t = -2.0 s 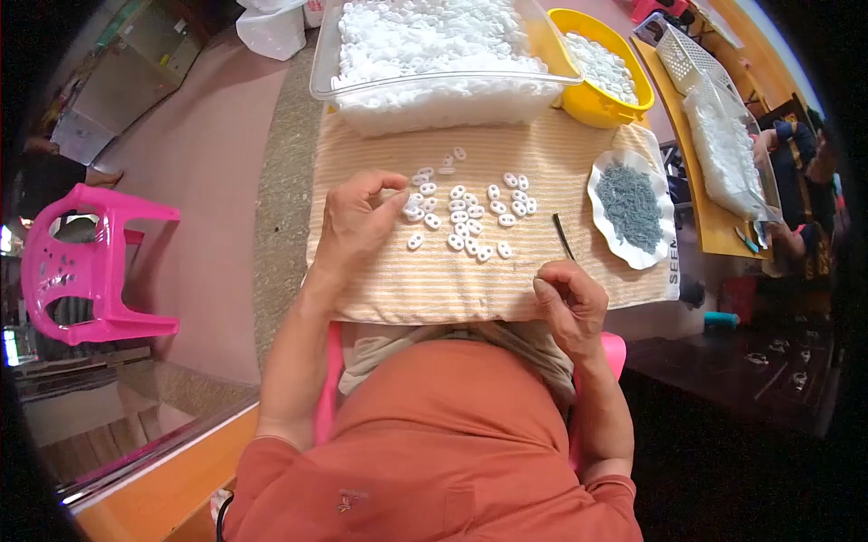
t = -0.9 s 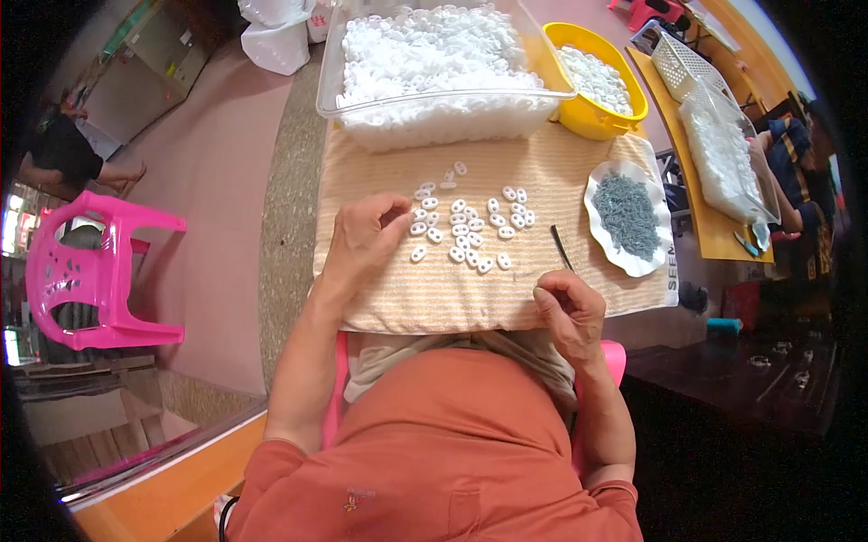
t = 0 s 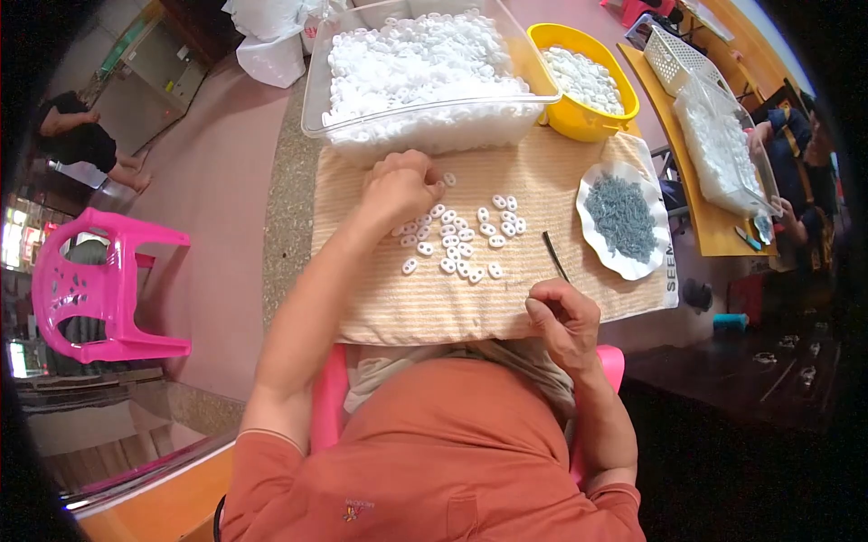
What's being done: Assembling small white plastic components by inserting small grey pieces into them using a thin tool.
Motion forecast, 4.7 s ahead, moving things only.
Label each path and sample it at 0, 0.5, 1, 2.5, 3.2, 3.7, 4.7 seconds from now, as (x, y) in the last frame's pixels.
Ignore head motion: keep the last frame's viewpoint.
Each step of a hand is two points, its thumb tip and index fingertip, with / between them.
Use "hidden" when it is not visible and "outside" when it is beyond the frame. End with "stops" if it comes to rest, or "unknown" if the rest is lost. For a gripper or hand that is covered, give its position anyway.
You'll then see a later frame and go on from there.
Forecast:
small translucent white plastic insert: (438, 193) (436, 187) (458, 246) (488, 298) (495, 307) stops
left hand: (439, 184)/(426, 179) (439, 198)/(436, 186) (451, 249)/(456, 236) (483, 304)/(490, 290) (485, 307)/(496, 296) (490, 312)/(501, 301) (491, 316)/(500, 305)
right hand: (532, 304)/(532, 301) (535, 303)/(535, 301) (532, 304)/(531, 301) (517, 306)/(511, 297) (510, 309)/(507, 309) stops

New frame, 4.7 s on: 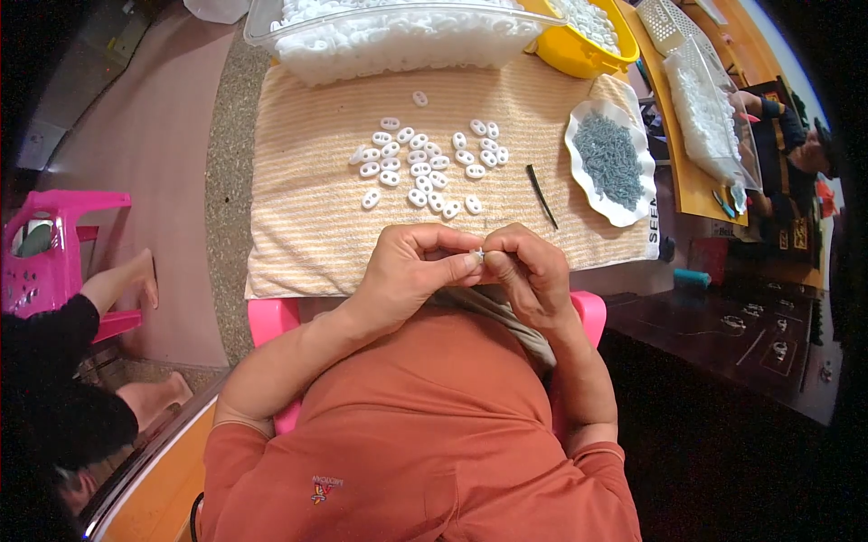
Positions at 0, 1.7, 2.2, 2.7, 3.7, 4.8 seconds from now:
small translucent white plastic insert: (479, 255) hidden (436, 201) (436, 200) (436, 200) (443, 208)
right hand: (489, 256)/(491, 255) (509, 230)/(510, 218) (466, 275)/(456, 258) (466, 276)/(461, 266) (519, 229)/(518, 221) (475, 277)/(477, 266)

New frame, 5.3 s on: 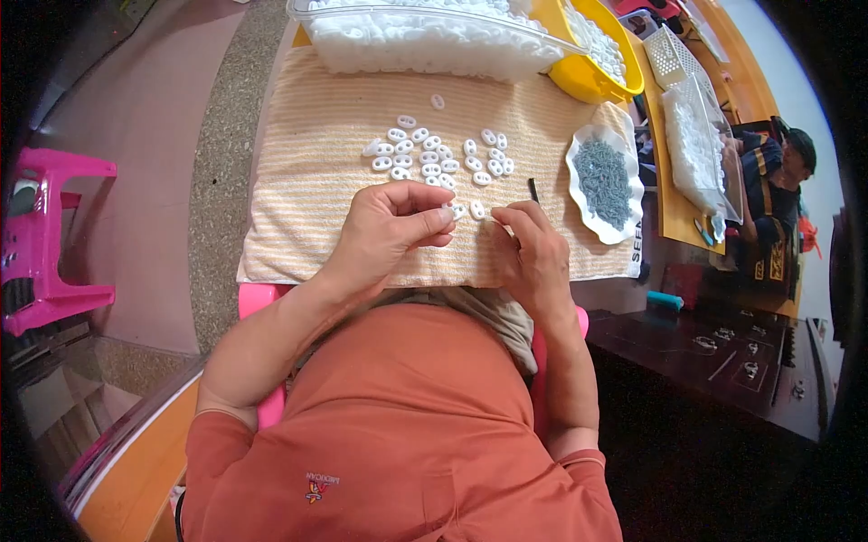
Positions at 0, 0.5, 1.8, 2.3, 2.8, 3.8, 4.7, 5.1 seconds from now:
small translucent white plastic insert: (448, 209) (446, 205) (436, 195) hidden hidden (447, 210) (457, 227) (457, 229)
white oval two-hole plastic shell: (457, 211) (457, 211) hidden hidden hidden (477, 219) stops
left hand: (446, 213)/(449, 200) (440, 209)/(445, 196) (432, 197)/(435, 186) unknown
right hand: (500, 232)/(503, 217) (482, 226)/(478, 203) (465, 241)/(461, 228) (456, 257)/(451, 232) (466, 257)/(458, 232) (477, 235)/(476, 207) (476, 240)/(472, 212) (478, 242)/(473, 214)

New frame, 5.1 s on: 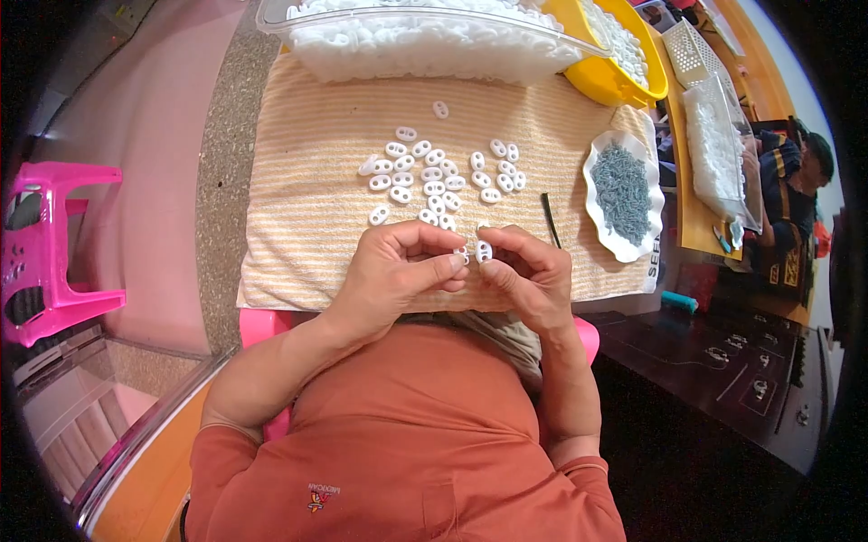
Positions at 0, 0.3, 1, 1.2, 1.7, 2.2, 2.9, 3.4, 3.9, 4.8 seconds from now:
small translucent white plastic insert: (462, 255) (463, 256) (465, 258) (465, 259) (465, 257) (465, 260) (469, 266) (472, 270) (473, 279) hidden
white oval two-hole plastic shell: (484, 252) (483, 255) (479, 257) (479, 257) (479, 258) (477, 261) (480, 266) (482, 272) (483, 281) (487, 294)
left hand: (456, 258)/(461, 246) (458, 260)/(462, 247) (459, 263)/(466, 250) (459, 264)/(465, 250) (461, 261)/(464, 251) (461, 264)/(468, 254) (463, 270)/(469, 259) (464, 277)/(470, 264) (469, 288)/(460, 278) (472, 296)/(464, 290)
right hand: (485, 266)/(480, 236) (483, 271)/(479, 236) (479, 273)/(473, 240) (479, 273)/(474, 241) (481, 271)/(474, 242) (480, 274)/(472, 243) (483, 280)/(475, 250) (483, 286)/(476, 253) (481, 293)/(478, 265) (483, 305)/(484, 284)

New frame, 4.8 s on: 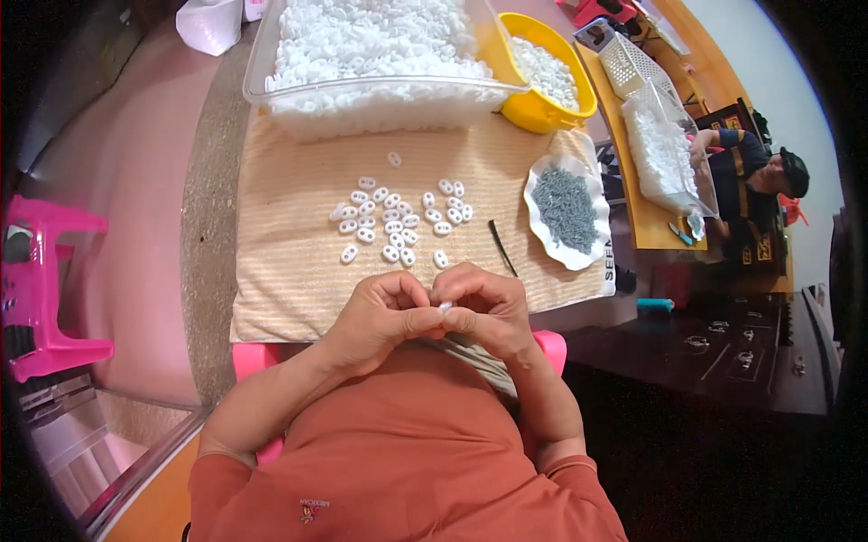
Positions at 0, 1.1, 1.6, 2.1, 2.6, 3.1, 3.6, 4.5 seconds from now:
white oval two-hole plastic shell: (441, 259) (441, 259) (441, 259) (433, 246) (424, 233) (415, 219) stops
left hand: (432, 310)/(425, 307) (418, 277)/(421, 281) (385, 251)/(387, 253) (334, 218)/(331, 210) (327, 214)/(322, 207) (340, 218)/(337, 214) (363, 236)/(362, 233) (361, 234)/(364, 230)
right hand: (443, 317)/(441, 299) (517, 162)/(518, 148) (450, 225)/(449, 212) (435, 264)/(427, 250) (441, 258)/(429, 244) (430, 222)/(417, 209) (428, 70)/(416, 41) (380, 73)/(374, 61)

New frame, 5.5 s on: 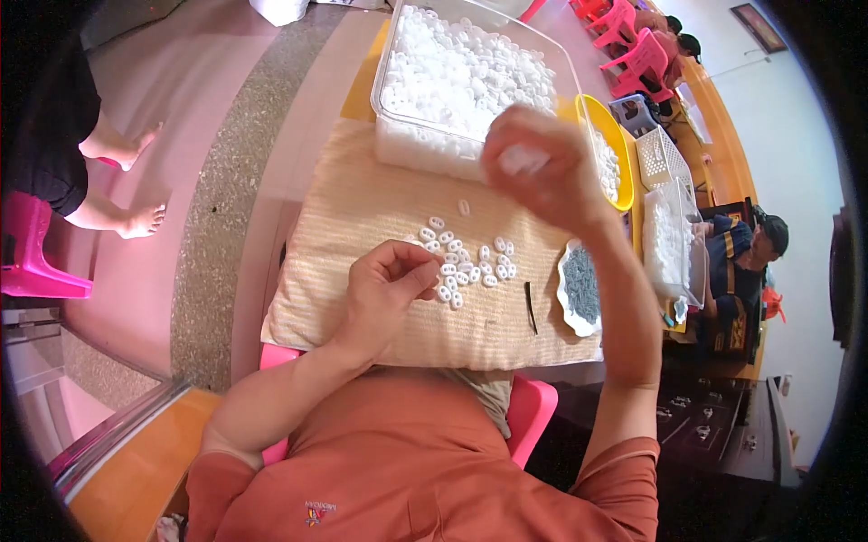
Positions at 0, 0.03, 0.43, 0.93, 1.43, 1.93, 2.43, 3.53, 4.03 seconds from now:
handful of translucent white plastic pieces: (521, 159) (507, 180) (459, 240) (455, 248) (464, 242) (464, 242) (464, 242) (464, 242) hidden
handful of translucent white plastic pieces: hidden hidden hidden hidden hidden hidden (456, 98) (538, 78) (449, 248)
left hand: (436, 266)/(433, 260) (436, 265)/(434, 260) (435, 261)/(432, 260) (434, 261)/(432, 259) (434, 268)/(433, 263) (436, 264)/(436, 264) (429, 260)/(427, 256) (422, 249)/(422, 244) (419, 243)/(420, 241)
right hand: (500, 148)/(501, 142) (489, 176)/(489, 171) (453, 249)/(451, 237) (455, 264)/(450, 240) (522, 119)/(521, 105) (464, 114)/(439, 71) (459, 111)/(443, 85) (523, 95)/(514, 78) (453, 256)/(446, 243)

